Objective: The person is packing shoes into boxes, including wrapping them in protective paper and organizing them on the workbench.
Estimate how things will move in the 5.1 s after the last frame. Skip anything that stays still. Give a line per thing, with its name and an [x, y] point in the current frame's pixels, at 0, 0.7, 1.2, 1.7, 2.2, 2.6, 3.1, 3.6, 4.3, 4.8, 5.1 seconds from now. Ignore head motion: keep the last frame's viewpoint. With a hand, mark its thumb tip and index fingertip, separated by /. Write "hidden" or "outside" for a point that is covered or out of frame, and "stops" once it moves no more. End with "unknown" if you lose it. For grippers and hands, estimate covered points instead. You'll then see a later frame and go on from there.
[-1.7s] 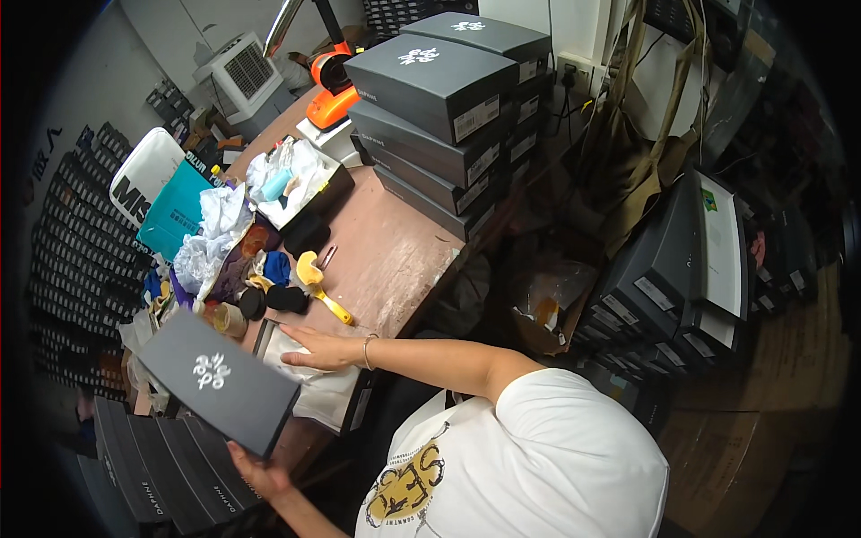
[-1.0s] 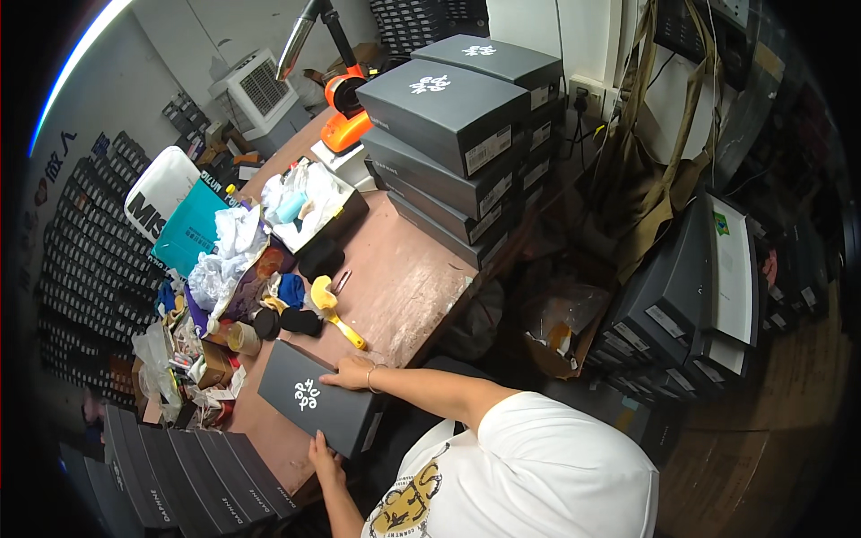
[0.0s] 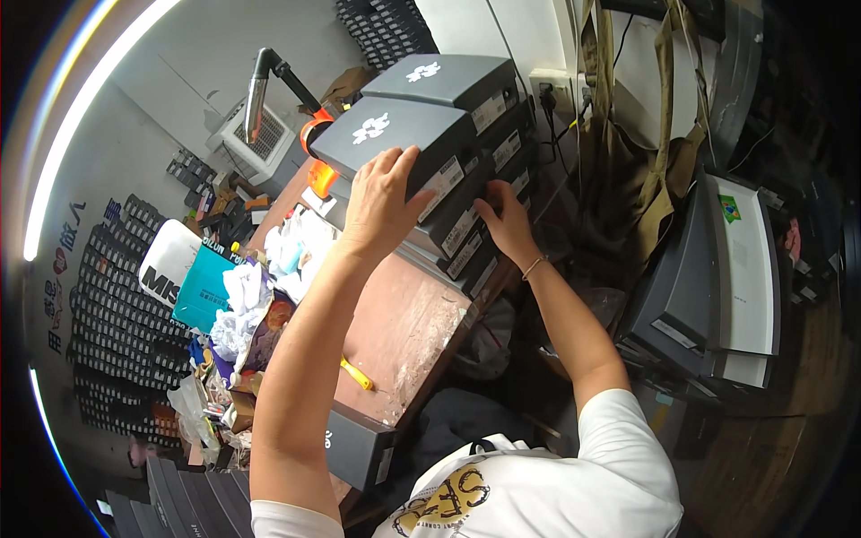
grey DAPHNE shoebox: [455, 249] [477, 240] [485, 235] [511, 257] [485, 358] [322, 439] hidden hidden hidden hidden hidden
grey shoebox with white logo: [393, 148] [399, 154] [397, 150] [404, 156] [384, 206] stops
left hand: [427, 190]/[412, 143] [431, 197]/[412, 149] [437, 197]/[424, 146] [451, 191]/[440, 141] [340, 271]/[310, 246] [328, 536]/[332, 508] outside unknown
right hand: [478, 200]/[489, 182] [516, 236]/[529, 219] [523, 231]/[525, 206] [565, 272]/[562, 245] [565, 362]/[559, 346] [379, 376]/[368, 362] outside outside outside/[405, 537] [403, 536]/[404, 533] [408, 531]/[409, 527]

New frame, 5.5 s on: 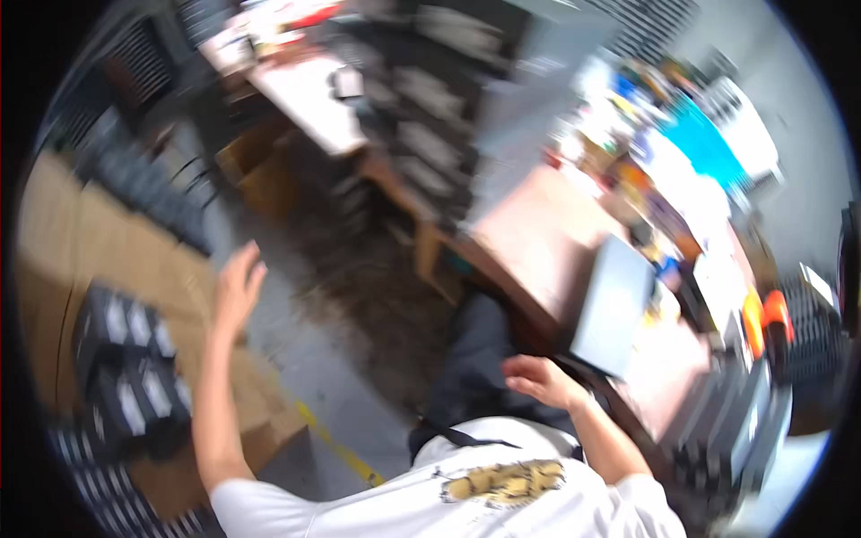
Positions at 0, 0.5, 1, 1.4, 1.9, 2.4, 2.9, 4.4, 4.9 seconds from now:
grey shoebox lid with white logo: [616, 307] [599, 307] [628, 285] [671, 296] [761, 417] [775, 422] stops
grey shoebox base: [592, 312] [587, 317] [602, 329] [644, 315] [747, 410] [763, 416] stops
grey shoebox lid with white inside: hidden [520, 5] [520, 5] [520, 5] [520, 5] [520, 5] [588, 39] [555, 253] [555, 253]
grey shoebox base with white inside: hidden [493, 30] [493, 30] [493, 30] [493, 30] [493, 30] [579, 87] [627, 311] [627, 311]
white wrapping paper sheet: hidden hidden hidden hidden hidden hidden hidden [662, 325] [674, 300]
left hand: [261, 275]/[252, 253] [579, 319]/[565, 303] [620, 280]/[611, 295] [653, 318]/[647, 300] [686, 465]/[702, 445] [613, 372]/[617, 349] [567, 261]/[565, 236] [578, 297]/[587, 282] [575, 327]/[582, 326]
right hand: [511, 383]/[505, 372] [609, 364]/[615, 349] [655, 340]/[654, 321] [682, 388]/[689, 358] [746, 484]/[748, 480] [612, 113]/[593, 57] [634, 149]/[628, 133] [634, 354]/[642, 347] [608, 330]/[611, 314]

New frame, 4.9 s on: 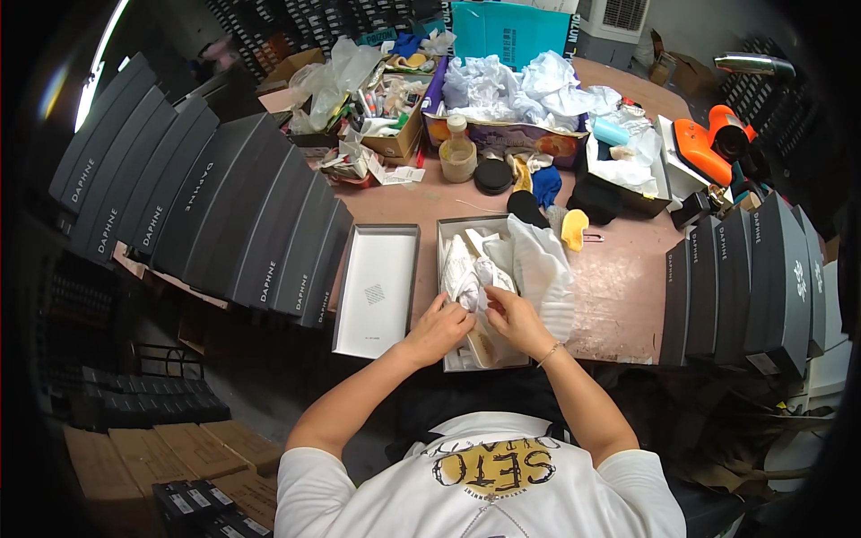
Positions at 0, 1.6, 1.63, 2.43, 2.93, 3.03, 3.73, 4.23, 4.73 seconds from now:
white pointed mule shoe: [460, 285] [441, 334] [442, 334] [446, 338] [415, 335] [397, 308] [376, 270] stops
white pointed mule shoe: [492, 256] [492, 256] [492, 256] [492, 256] [492, 256] [492, 256] [499, 271] [473, 290] [457, 316]
white wrapping paper sheet: [543, 276] [543, 276] [543, 276] [543, 276] [543, 276] [543, 276] [524, 264] [497, 261] [497, 261]
white paper stuffing wad: [467, 299] [438, 333] [441, 339] [451, 310] hidden hidden hidden hidden hidden
white paper stuffing wad: hidden hidden hidden hidden hidden hidden [476, 260] [451, 304] [465, 340]
left hand: [460, 328]/[468, 321] [440, 347]/[449, 328] [438, 348]/[448, 329] [455, 352]/[453, 337] [424, 356]/[417, 335] [400, 327]/[400, 309] [461, 255]/[470, 251] [467, 304]/[456, 275] [484, 349]/[451, 303]
right hand: [486, 315]/[484, 294] [454, 347]/[449, 331] [456, 350]/[450, 336] [461, 324]/[452, 308] [420, 309]/[417, 261] [406, 308]/[416, 262] [514, 318]/[524, 288] [472, 302]/[489, 263] [476, 306]/[468, 286]

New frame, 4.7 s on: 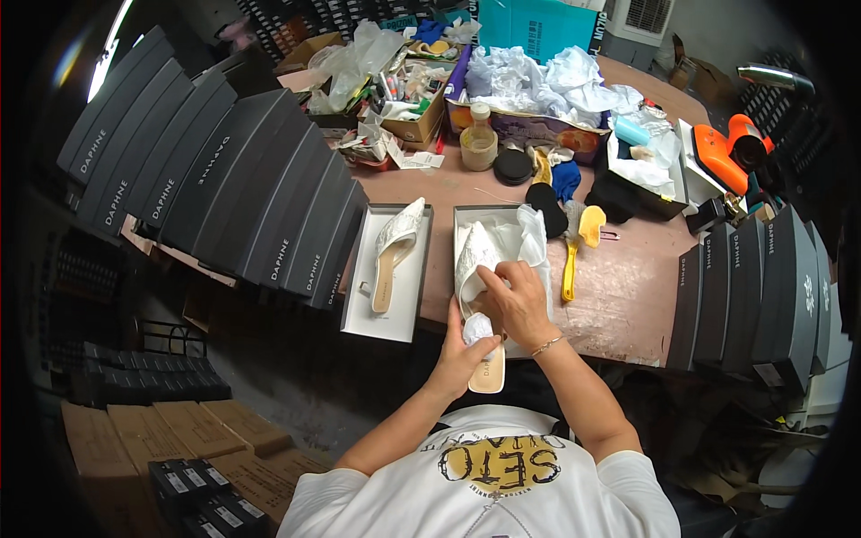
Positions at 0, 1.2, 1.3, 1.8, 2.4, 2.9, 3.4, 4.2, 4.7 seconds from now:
white pointed mule shoe: [479, 303] [469, 303] [463, 304] [442, 304] [459, 305] [451, 310] [443, 307] [408, 317] [431, 314]
white paper stuffing wad: [478, 330] [460, 334] [457, 334] [440, 332] [460, 340] [452, 343] [446, 344] [408, 349] [428, 344]
white cardboard toe insert: hidden hidden hidden hidden [466, 281] [455, 299] [454, 307] [405, 298] [428, 293]
left hand: [497, 340]/[465, 291] [477, 339]/[460, 294] [473, 339]/[451, 292] [460, 342]/[431, 297] [476, 352]/[442, 298] [467, 356]/[436, 302] [460, 355]/[427, 303] [422, 357]/[405, 310] [441, 356]/[420, 307]
right hand: [491, 296]/[485, 276] [513, 286]/[499, 239] [517, 283]/[497, 250] [475, 295]/[463, 274] [473, 317]/[468, 299] [473, 318]/[470, 310] [483, 330]/[470, 309] [476, 291]/[477, 266] [460, 309]/[456, 293]

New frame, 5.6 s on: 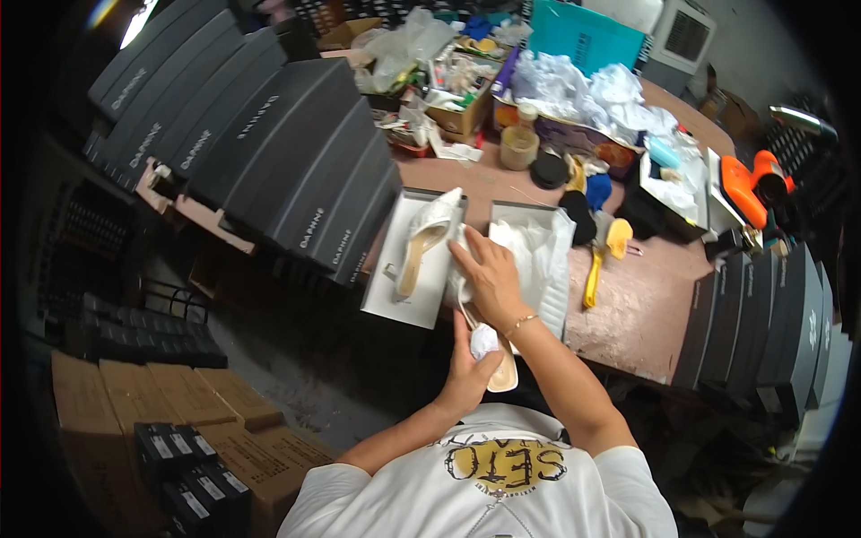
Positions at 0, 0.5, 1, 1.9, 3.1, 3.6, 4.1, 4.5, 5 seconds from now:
white pointed mule shoe: [479, 312] [503, 316] [468, 286] [494, 286] [497, 292] [488, 297] [480, 316] [437, 295] [455, 307]
white paper stuffing wad: [484, 342] [508, 347] [460, 313] hidden hidden hidden hidden hidden hidden
left hand: [499, 351]/[465, 303] [518, 359]/[479, 313] [461, 310]/[456, 286] [487, 320]/[464, 294] [505, 334]/[472, 296] [493, 338]/[467, 292] [494, 358]/[475, 315] [440, 309]/[467, 300] [459, 328]/[492, 338]
right hand: [473, 282]/[456, 243] [500, 281]/[484, 250] [469, 336]/[472, 312] [495, 310]/[495, 297] [491, 290]/[494, 286] [496, 289]/[507, 262] [485, 295]/[490, 253] [489, 317]/[494, 273] [485, 348]/[477, 312]

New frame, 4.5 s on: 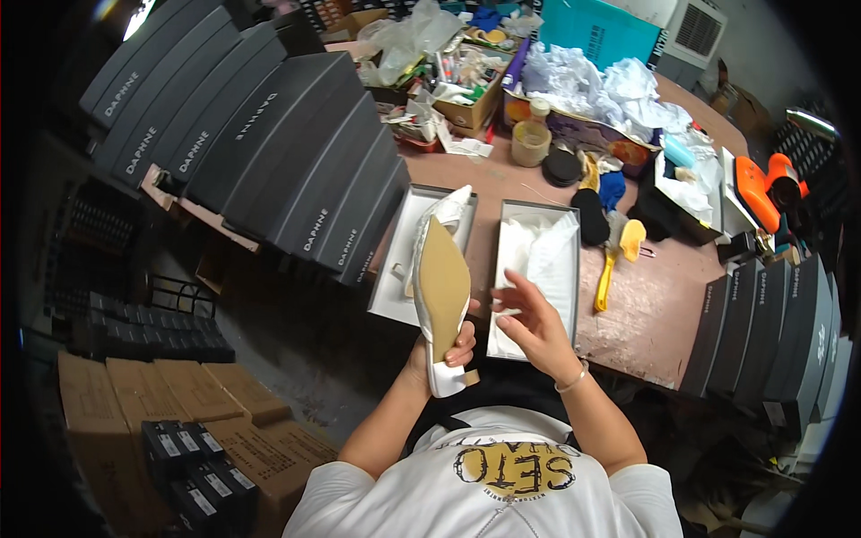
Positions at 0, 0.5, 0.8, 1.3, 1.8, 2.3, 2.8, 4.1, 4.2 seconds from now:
white pointed mule shoe: [441, 218] [441, 218] [441, 218] [463, 264] [502, 341] [514, 339] [507, 355] [486, 340] [488, 346]
white pointed mule shoe: [443, 299] [461, 311] [543, 298] [534, 289] [513, 254] stops
yellow and white cleaning sponge: [631, 239] [631, 239] [631, 239] [631, 239] [631, 239] [635, 238] [623, 271] [625, 176] [615, 197]
clear plastic bottle: [533, 133] [533, 133] [533, 133] [533, 133] [533, 133] [533, 133] [533, 133] [577, 151] [582, 162]
left hand: [446, 314]/[474, 305] [465, 334]/[499, 344] [454, 290]/[436, 260] [464, 290]/[484, 300] [506, 355]/[525, 366] [500, 303]/[534, 314] [504, 307]/[538, 323] [462, 298]/[506, 303] [469, 297]/[512, 304]
right hand: [496, 324]/[501, 278] [492, 356]/[484, 317] [557, 318]/[531, 304] [551, 315]/[542, 288] [519, 314]/[524, 268] [627, 246]/[648, 233] [636, 267]/[623, 256] [623, 167]/[632, 163] [621, 184]/[625, 183]

